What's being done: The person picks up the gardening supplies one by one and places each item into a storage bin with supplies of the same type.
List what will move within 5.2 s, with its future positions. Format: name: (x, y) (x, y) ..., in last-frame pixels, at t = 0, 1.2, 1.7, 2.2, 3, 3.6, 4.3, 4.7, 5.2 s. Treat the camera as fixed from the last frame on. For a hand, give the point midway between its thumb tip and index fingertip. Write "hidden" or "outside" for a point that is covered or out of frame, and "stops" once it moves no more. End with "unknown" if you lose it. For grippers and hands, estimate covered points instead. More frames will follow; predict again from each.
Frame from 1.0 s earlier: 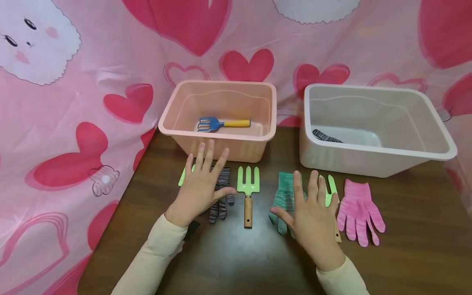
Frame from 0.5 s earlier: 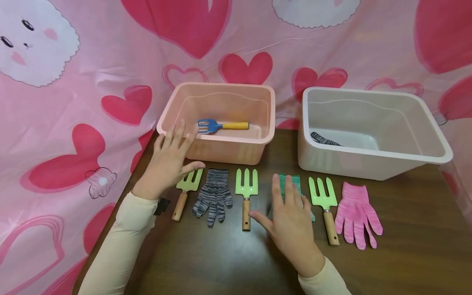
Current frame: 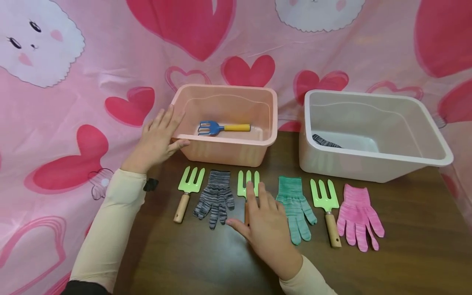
green garden fork with wooden handle: (187, 193) (186, 193) (187, 191) (187, 190) (191, 187) (199, 182) (217, 169) (243, 131) (250, 101)
left hand: (184, 126) (178, 113) (177, 113) (178, 113) (178, 113) (178, 113) (177, 116) stops
right hand: (237, 203) (173, 209) (183, 208) (189, 203) (201, 199) (206, 183) (236, 169) (263, 133) (268, 103)

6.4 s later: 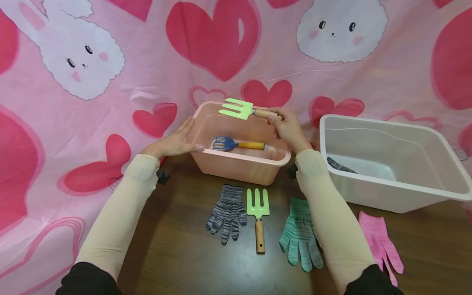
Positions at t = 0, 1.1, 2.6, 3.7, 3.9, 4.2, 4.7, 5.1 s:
green garden fork with wooden handle: (253, 111) (256, 102) (248, 110) (252, 146) stops
right hand: (268, 112) (272, 100) (261, 107) (261, 105) (262, 104) (261, 102) (268, 113) (269, 138)

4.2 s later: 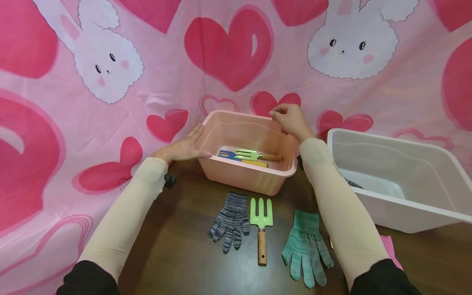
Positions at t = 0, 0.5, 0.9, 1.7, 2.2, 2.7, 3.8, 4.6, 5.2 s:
green garden fork with wooden handle: (262, 229) (262, 229) (262, 229) (262, 229) (262, 229) (262, 230) (269, 226) (280, 216) (287, 206)
right hand: (270, 113) (276, 124) (277, 148) (267, 230) (262, 250) (260, 247) (277, 241) (291, 226) (305, 214)

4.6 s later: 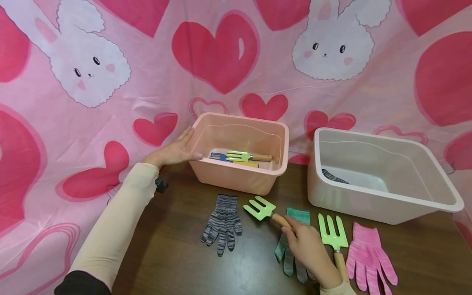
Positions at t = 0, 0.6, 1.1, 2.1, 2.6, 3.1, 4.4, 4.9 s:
green garden fork with wooden handle: (271, 215) (278, 204) (283, 182) (266, 149) (257, 138) (250, 130) (248, 123) (248, 125)
right hand: (283, 224) (296, 211) (304, 190) (284, 154) (274, 141) (265, 131) (262, 120) (261, 122)

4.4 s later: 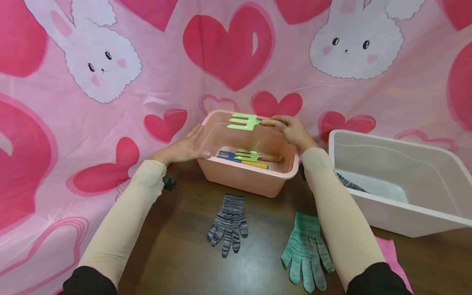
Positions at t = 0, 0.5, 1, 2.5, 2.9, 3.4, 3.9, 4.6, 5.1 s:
green garden fork with wooden handle: (259, 122) (259, 124) (259, 126) (249, 156) stops
right hand: (274, 120) (273, 121) (273, 122) (272, 124) (276, 121) (278, 128) (301, 179) (348, 239) (357, 272)

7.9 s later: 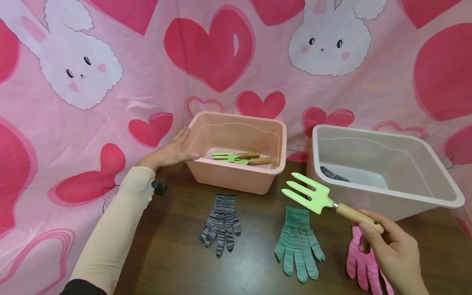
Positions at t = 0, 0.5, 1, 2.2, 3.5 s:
green garden fork with wooden handle: (333, 205) (312, 187) (296, 179) (267, 148) (241, 122)
right hand: (363, 220) (337, 201) (313, 193) (284, 155) (257, 123)

